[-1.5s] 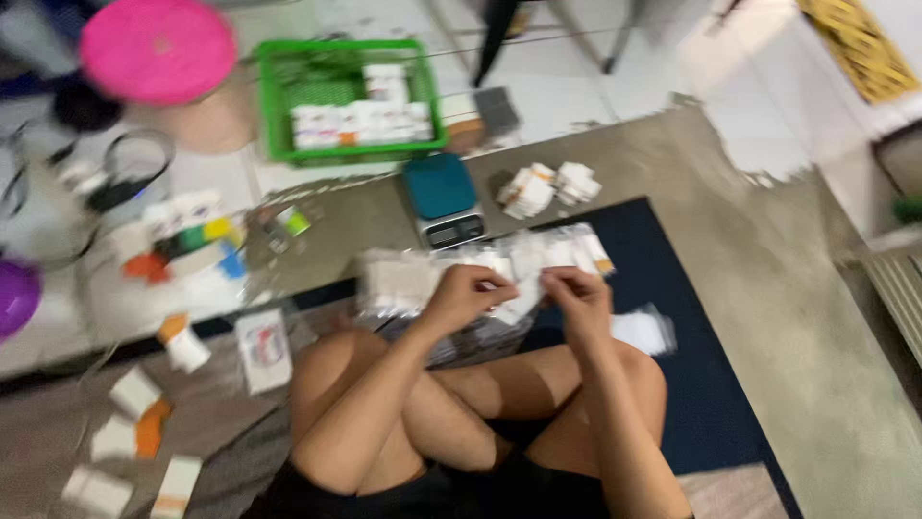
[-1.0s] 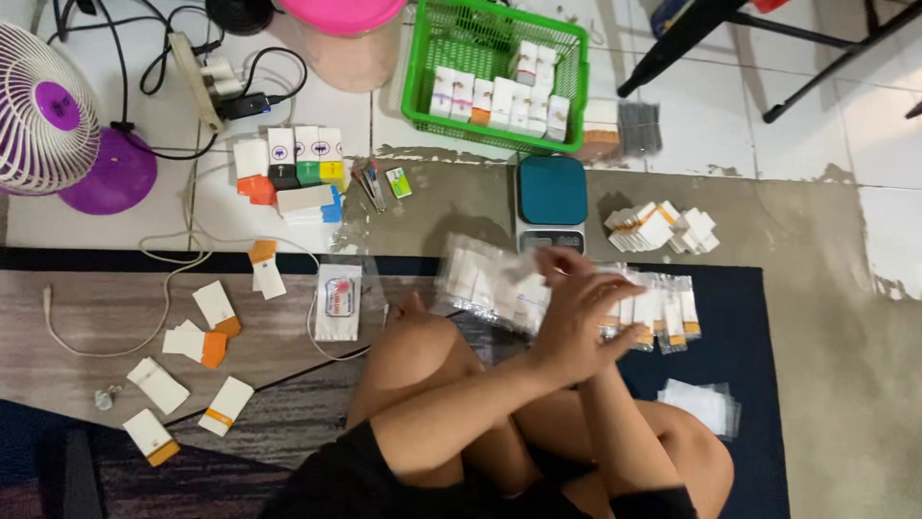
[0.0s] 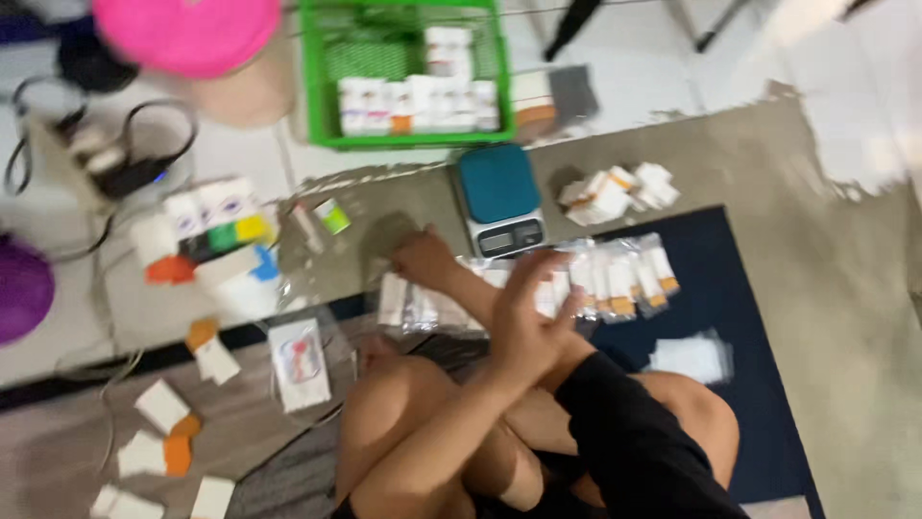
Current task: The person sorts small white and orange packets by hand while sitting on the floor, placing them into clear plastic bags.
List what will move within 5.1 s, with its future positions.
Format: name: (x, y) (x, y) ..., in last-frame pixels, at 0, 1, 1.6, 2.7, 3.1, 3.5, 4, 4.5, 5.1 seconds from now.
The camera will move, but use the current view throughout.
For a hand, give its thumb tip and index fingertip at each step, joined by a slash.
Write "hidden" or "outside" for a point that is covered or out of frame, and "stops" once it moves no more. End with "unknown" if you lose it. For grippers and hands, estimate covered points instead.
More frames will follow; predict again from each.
small white packet: hidden (653, 182) (629, 239) (723, 459) (758, 470) (789, 481) (815, 458) (798, 420) (747, 426)
left hand: (580, 288)/(571, 254) (562, 269)/(563, 254) (602, 304)/(596, 266) (711, 450)/(715, 448) (727, 458)/(729, 454) (773, 480)/(772, 476) (835, 472)/(821, 466) (708, 351)/(702, 341) (680, 346)/(665, 338)
right hand: (399, 265)/(400, 264) (653, 186)/(661, 170) (649, 244)/(643, 244) (732, 465)/(738, 463) (776, 483)/(781, 477) (803, 486)/(811, 485) (800, 471)/(809, 467) (798, 430)/(801, 428) (749, 438)/(753, 436)

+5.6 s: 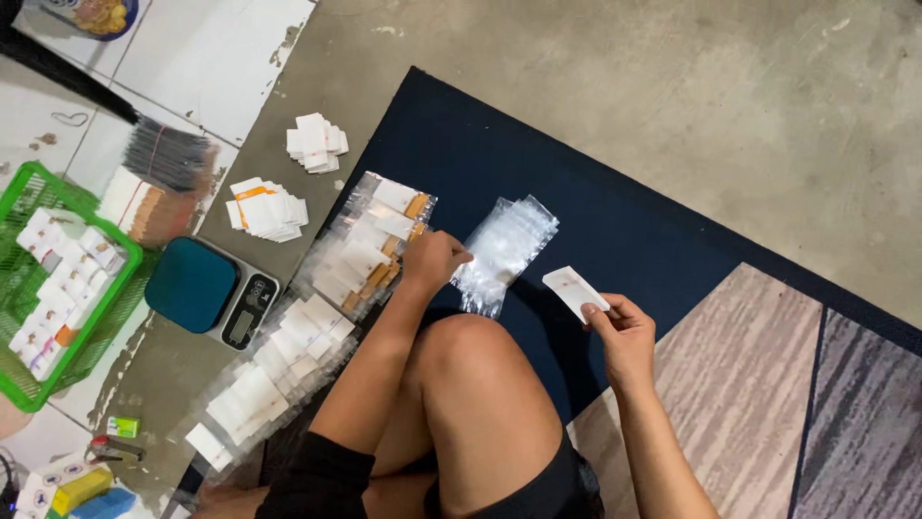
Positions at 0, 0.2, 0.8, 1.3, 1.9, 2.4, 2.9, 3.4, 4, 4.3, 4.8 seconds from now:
small white packet: (575, 293) (563, 298) (374, 450) outside outside outside outside outside (150, 490) (222, 436) (207, 442)
clear plastic bag: (487, 268) (477, 264) (378, 411) outside outside outside outside outside (146, 486) (220, 432) (205, 441)
left hand: (470, 260)/(464, 257) (453, 248)/(452, 242) (371, 451)/(376, 430) outside outside outside outside outside (149, 485)/(149, 479) (213, 437)/(212, 435) (199, 440)/(196, 438)
right hand: (583, 305)/(587, 299) (573, 308)/(577, 301) (399, 440)/(393, 422) outside outside outside outside outside (158, 500)/(130, 487) (266, 436)/(254, 423) (289, 420)/(276, 405)

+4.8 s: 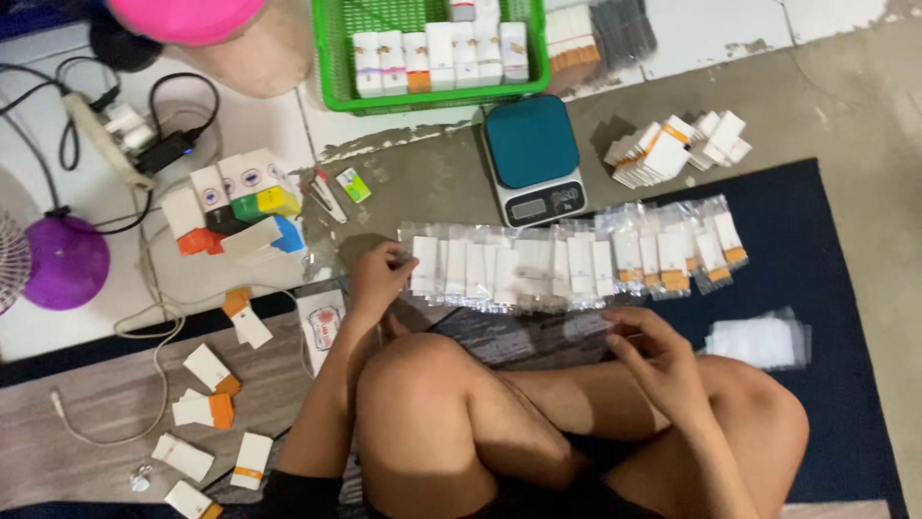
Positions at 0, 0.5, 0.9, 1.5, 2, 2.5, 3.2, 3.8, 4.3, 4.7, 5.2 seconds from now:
clear plastic bag: hidden hidden (765, 348) (788, 358) (816, 402) (731, 499) (704, 371) (644, 290) (653, 287) (641, 285) (640, 286)
small white packet: hidden hidden hidden hidden hidden hidden hidden (726, 135) (717, 130) (780, 219) (803, 270)
left hand: (416, 257)/(401, 249) (402, 271)/(378, 247) (389, 298)/(380, 272) (525, 337)/(524, 306) (785, 459)/(780, 410) (709, 503)/(695, 499) (705, 324)/(708, 324) (663, 297)/(657, 295) (659, 287)/(663, 290) (652, 284)/(642, 287) (641, 279)/(640, 277)
right hand: (610, 338)/(607, 317) (857, 380)/(865, 371) (756, 360)/(771, 355) (824, 375)/(813, 373) (850, 421)/(812, 423) (711, 498)/(708, 457) (751, 325)/(706, 330) (749, 136)/(720, 123) (729, 151)/(731, 137) (783, 222)/(795, 224) (799, 278)/(808, 272)

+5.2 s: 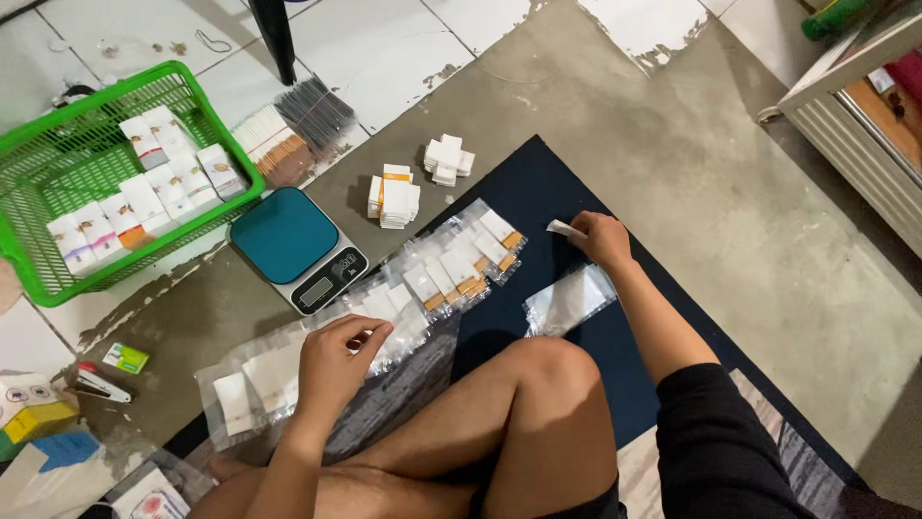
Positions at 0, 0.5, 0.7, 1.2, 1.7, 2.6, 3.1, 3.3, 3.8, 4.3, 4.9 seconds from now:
clear plastic bag: (392, 336) (391, 332) (381, 331) (370, 346) (375, 341) (385, 360) (387, 367) (386, 347) (369, 386) (368, 377) (358, 355)
small white packet: (566, 229) (558, 225) (536, 222) (423, 335) (407, 353) (408, 367) (391, 363) (388, 346) (371, 388) (371, 379) (361, 355)
left hand: (388, 330)/(389, 328) (389, 328)/(389, 326) (382, 329)/(380, 327) (370, 352)/(364, 348) (373, 361)/(368, 351) (383, 365)/(380, 355) (389, 382)/(390, 362) (374, 357)/(373, 339) (371, 354)/(370, 341) (370, 345)/(361, 323) (333, 369)/(333, 357)
right hand: (567, 237)/(572, 228) (567, 234)/(569, 226) (550, 229)/(551, 221) (430, 339)/(433, 331) (417, 355)/(418, 350) (424, 367)/(423, 363) (410, 360)/(406, 342) (411, 334)/(410, 314) (385, 356)/(387, 352) (394, 350)/(398, 343) (379, 311)/(378, 303)

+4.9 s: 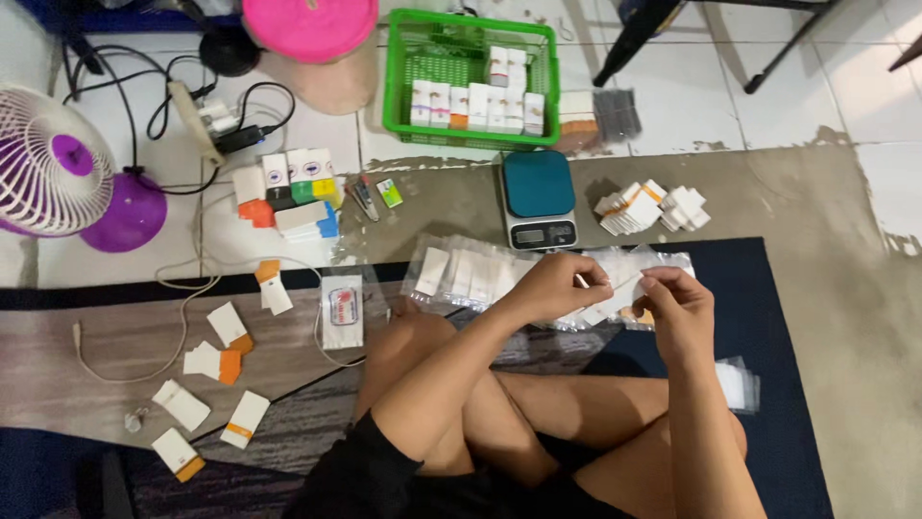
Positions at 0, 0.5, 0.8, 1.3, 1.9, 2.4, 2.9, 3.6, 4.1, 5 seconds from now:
clear plastic bag: (614, 298) (438, 263) (433, 263) (435, 258) (441, 253) stops
small white packet: (614, 300) (438, 264) (432, 265) (436, 258) (443, 254) stops
clear plastic bag: hidden hidden hidden hidden (717, 382) (798, 404) (683, 504) (628, 452) (586, 266) (588, 245)
small white packet: hidden hidden hidden hidden hidden hidden hidden hidden (715, 218) (703, 200)
left hand: (611, 292)/(609, 286) (425, 239)/(417, 232) (426, 263)/(420, 260) (444, 266)/(431, 258) (411, 259)/(400, 250) (598, 354)/(600, 331) (672, 518)/(665, 518) (625, 437)/(621, 432) (574, 262)/(573, 262) (574, 250)/(573, 248)
right hand: (641, 280)/(643, 275) (444, 241)/(447, 234) (449, 238)/(449, 223) (687, 308)/(688, 299) (725, 396)/(728, 397) (804, 425)/(791, 419) (738, 488)/(702, 500) (647, 450)/(641, 445) (716, 227)/(717, 222) (701, 206)/(722, 218)

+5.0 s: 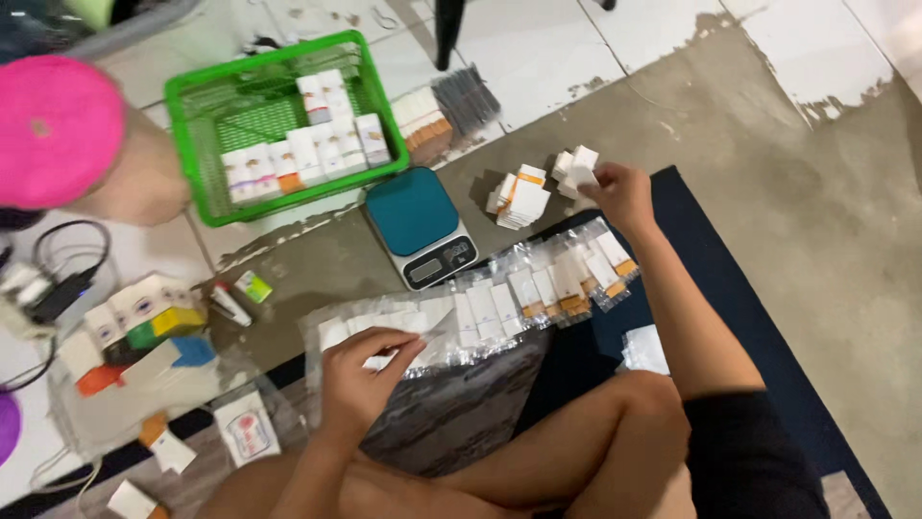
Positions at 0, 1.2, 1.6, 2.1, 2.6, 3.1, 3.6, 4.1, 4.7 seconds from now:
clear plastic bag: (436, 330) (423, 419) (434, 430) (424, 432) (435, 399) (467, 379) (416, 410) (420, 378) (309, 317)
small white packet: (581, 180) (476, 415) (512, 406) (464, 432) (461, 375) (467, 380) (416, 414) (420, 378) (311, 320)
left hand: (419, 346)/(419, 342) (420, 433)/(423, 425) (415, 438)/(412, 430) (413, 441)/(410, 433) (428, 441)/(420, 407) (442, 402)/(440, 383) (422, 391)/(418, 378) (400, 375)/(403, 355) (299, 316)/(298, 329)
right hand: (582, 186)/(606, 195) (450, 415)/(455, 407) (484, 400)/(492, 403) (450, 420)/(451, 419) (444, 378)/(452, 381) (493, 355)/(498, 341) (444, 404)/(444, 370) (452, 362)/(450, 341) (529, 354)/(519, 340)

